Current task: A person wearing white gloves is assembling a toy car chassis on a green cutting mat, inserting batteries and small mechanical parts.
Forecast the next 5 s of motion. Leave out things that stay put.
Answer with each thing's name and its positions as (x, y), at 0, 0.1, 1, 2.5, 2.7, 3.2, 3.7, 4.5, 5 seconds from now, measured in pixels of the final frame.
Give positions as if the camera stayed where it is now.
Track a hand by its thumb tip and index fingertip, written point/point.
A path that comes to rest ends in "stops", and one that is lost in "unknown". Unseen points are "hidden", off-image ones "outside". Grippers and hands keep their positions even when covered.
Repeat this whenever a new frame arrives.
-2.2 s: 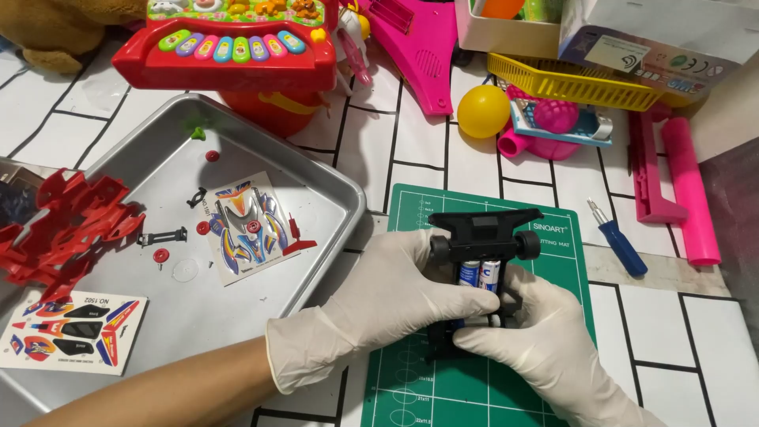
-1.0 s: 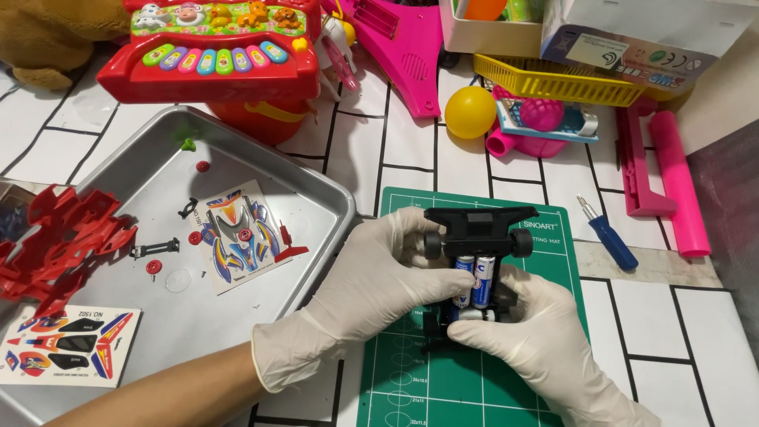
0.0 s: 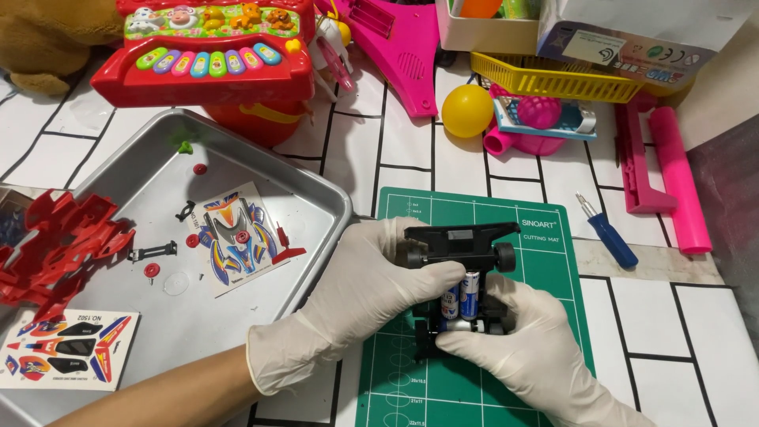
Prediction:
black toy car chassis with batteries: (460, 288) (460, 289) (460, 292) (485, 304) (484, 300) (480, 300) (469, 299) (466, 284) (459, 282)
small silver and blue motor: (458, 326) (457, 327) (455, 330) hidden (478, 341) (476, 346) (473, 340) (467, 332) (461, 330)
left hand: (463, 269)/(463, 247) (463, 270)/(462, 251) (466, 271)/(461, 259) (474, 326)/(471, 265) (478, 317)/(473, 269) (470, 310)/(467, 277) (485, 337)/(478, 241) (474, 295)/(459, 226) (472, 279)/(456, 219)
right hand: (439, 339)/(449, 293) (438, 339)/(447, 293) (435, 339)/(440, 296) (458, 360)/(469, 302) (460, 357)/(463, 305) (455, 357)/(455, 298) (447, 352)/(452, 308) (448, 347)/(452, 285) (463, 346)/(440, 300)

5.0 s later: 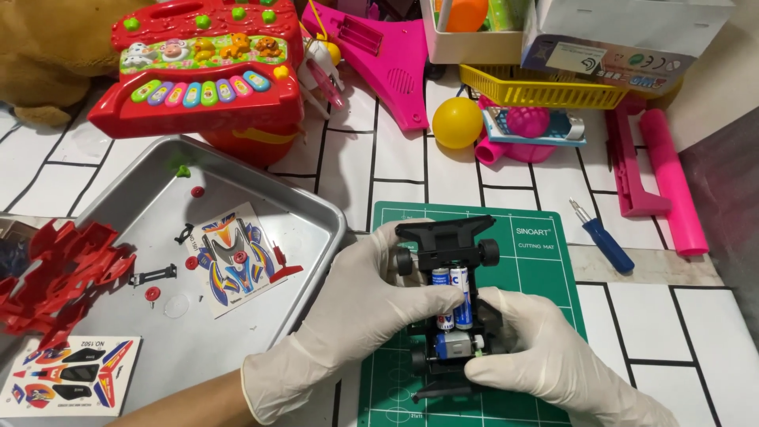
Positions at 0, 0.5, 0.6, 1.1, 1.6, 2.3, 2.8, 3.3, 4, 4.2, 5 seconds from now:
black toy car chassis with batteries: (451, 297) (454, 290) (458, 282) (464, 267) (467, 273) (466, 274) (465, 272) (464, 258) (452, 252) stops
small silver and blue motor: (454, 345) (454, 340) (457, 329) (460, 307) (461, 313) (462, 314) (463, 314) (460, 299) (455, 287) stops
left hand: (460, 295)/(445, 234) (457, 296)/(438, 215) (460, 294)/(440, 213) (463, 316)/(451, 271) (462, 324)/(447, 282) (468, 324)/(450, 287) (467, 321)/(453, 287) (462, 307)/(448, 268) (460, 296)/(449, 256) (459, 301)/(455, 256) (455, 300)/(462, 253)
right hand: (457, 361)/(434, 314) (462, 342)/(439, 303) (466, 330)/(446, 292) (479, 303)/(447, 285) (475, 314)/(448, 285) (476, 316)/(447, 283) (477, 312)/(452, 278) (486, 307)/(460, 286) (489, 311)/(484, 258) (493, 309)/(487, 257) (493, 311)/(485, 264)

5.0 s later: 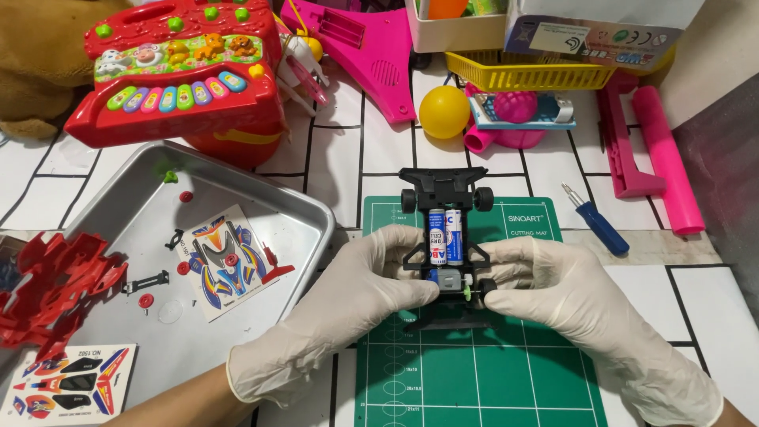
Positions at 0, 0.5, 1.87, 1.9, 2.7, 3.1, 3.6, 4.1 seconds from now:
black toy car chassis with batteries: (445, 246) (446, 251) (474, 243) (474, 243) (475, 243) (475, 245) (458, 259) (443, 271)
small silver and blue motor: (447, 279) (448, 286) (468, 280) (468, 280) (470, 280) (470, 283) (455, 299) (441, 312)
left hand: (441, 292)/(449, 245) (442, 296)/(446, 255) (443, 300)/(439, 276) (444, 305)/(441, 270) (450, 317)/(443, 257) (440, 277)/(438, 256) (452, 306)/(446, 297) (462, 335)/(454, 309)
right hand: (483, 302)/(475, 255) (485, 298)/(469, 262) (502, 258)/(499, 252) (503, 258)/(500, 252) (507, 256)/(505, 249) (507, 260)/(504, 250) (491, 278)/(486, 266) (479, 295)/(474, 282)

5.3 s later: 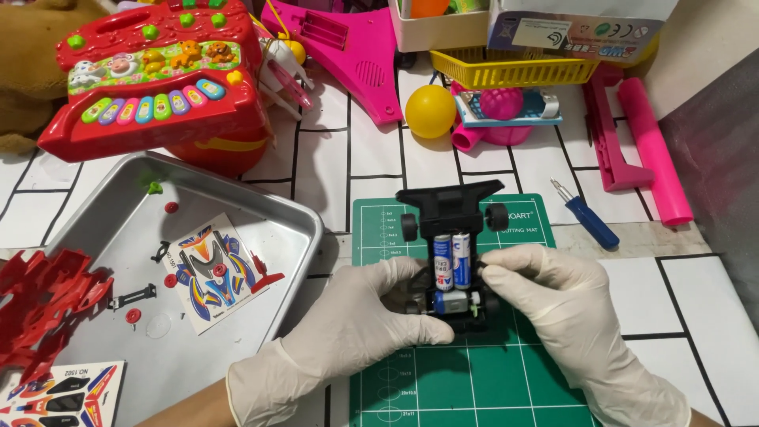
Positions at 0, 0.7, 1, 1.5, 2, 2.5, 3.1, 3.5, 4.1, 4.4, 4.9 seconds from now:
black toy car chassis with batteries: (452, 257) (443, 241) (445, 243) (442, 245) (440, 245) (447, 251) (453, 263) (443, 278) (441, 285) (443, 295) (444, 295)
small silver and blue motor: (452, 302) (440, 282) (441, 284) (438, 285) (442, 283) (448, 293) (450, 304) (444, 314) (440, 323) (442, 332) (443, 341)
left hand: (457, 334)/(452, 285) (434, 304)/(438, 264) (432, 305)/(439, 266) (423, 296)/(430, 275) (431, 289)/(439, 272) (441, 317)/(445, 271) (442, 321)/(445, 282) (451, 324)/(441, 299) (455, 343)/(445, 296) (455, 346)/(445, 314) (451, 322)/(440, 308)
right hand: (487, 274)/(483, 265) (480, 298)/(470, 242) (478, 297)/(468, 247) (474, 298)/(466, 248) (475, 290)/(456, 247) (456, 305)/(465, 260) (452, 313)/(445, 265) (444, 323)/(435, 290) (457, 302)/(441, 276) (451, 316)/(451, 301) (453, 316)/(447, 289)

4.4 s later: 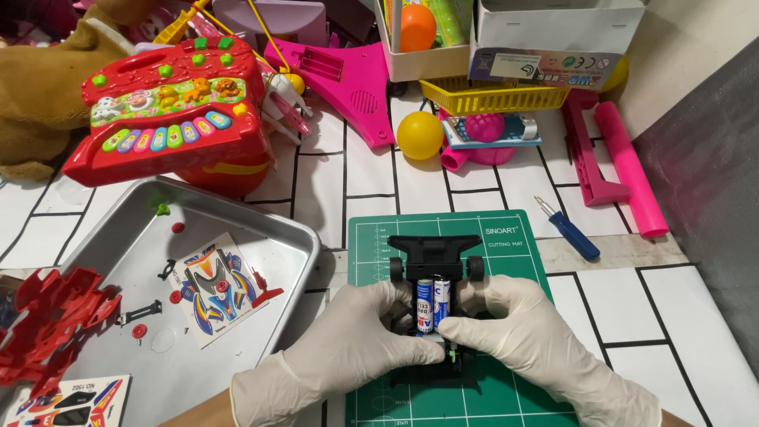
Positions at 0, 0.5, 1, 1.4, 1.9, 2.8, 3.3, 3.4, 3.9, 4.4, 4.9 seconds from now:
black toy car chassis with batteries: (433, 305) (434, 305) (434, 303) (432, 306) (433, 304) (430, 296) (414, 283) (413, 283) (424, 296) (422, 303) (428, 300)
left hand: (443, 353)/(435, 323) (439, 330)/(430, 318) (442, 359)/(435, 316) (429, 318)/(424, 317) (434, 322)/(428, 319) (430, 307)/(424, 316) (417, 287)/(395, 314) (414, 285)/(398, 314) (425, 303)/(407, 320) (425, 305)/(400, 325) (426, 305)/(413, 326)
right hand: (441, 325)/(441, 311) (443, 326)/(438, 301) (442, 320)/(434, 296) (442, 321)/(431, 293) (444, 321)/(433, 293) (430, 345)/(427, 282) (419, 363)/(412, 304) (422, 363)/(412, 305) (431, 355)/(416, 328) (416, 364)/(421, 337) (427, 340)/(431, 327)

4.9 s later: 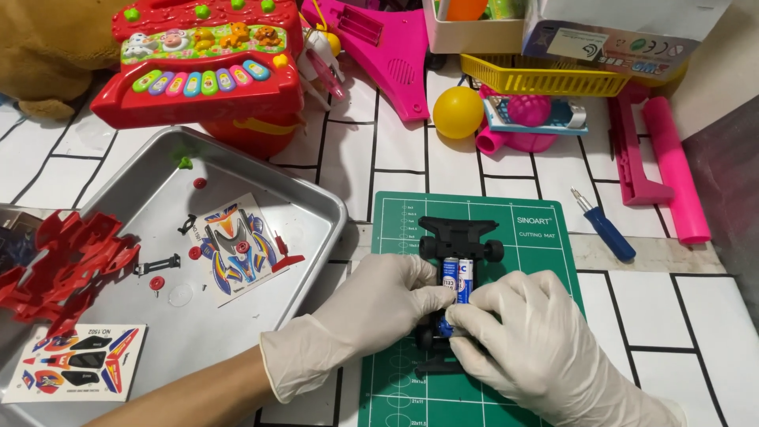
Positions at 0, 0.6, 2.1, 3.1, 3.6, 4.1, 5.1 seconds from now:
black toy car chassis with batteries: (457, 287) (459, 302) (455, 288) stops
small silver and blue motor: (447, 325) (492, 285) (482, 335) (453, 347) (481, 324) (448, 342) (494, 304)
left hand: (454, 292)/(438, 311) (456, 306)/(413, 307) (421, 301)/(436, 298) (419, 301)/(436, 298) (419, 303)/(437, 299) (420, 301)/(436, 299) (464, 330)/(475, 278)
right hand: (453, 327)/(457, 314) (493, 295)/(501, 277) (491, 346)/(490, 330) (460, 358)/(460, 343) (487, 340)/(484, 308) (454, 359)/(449, 348) (486, 310)/(510, 276)

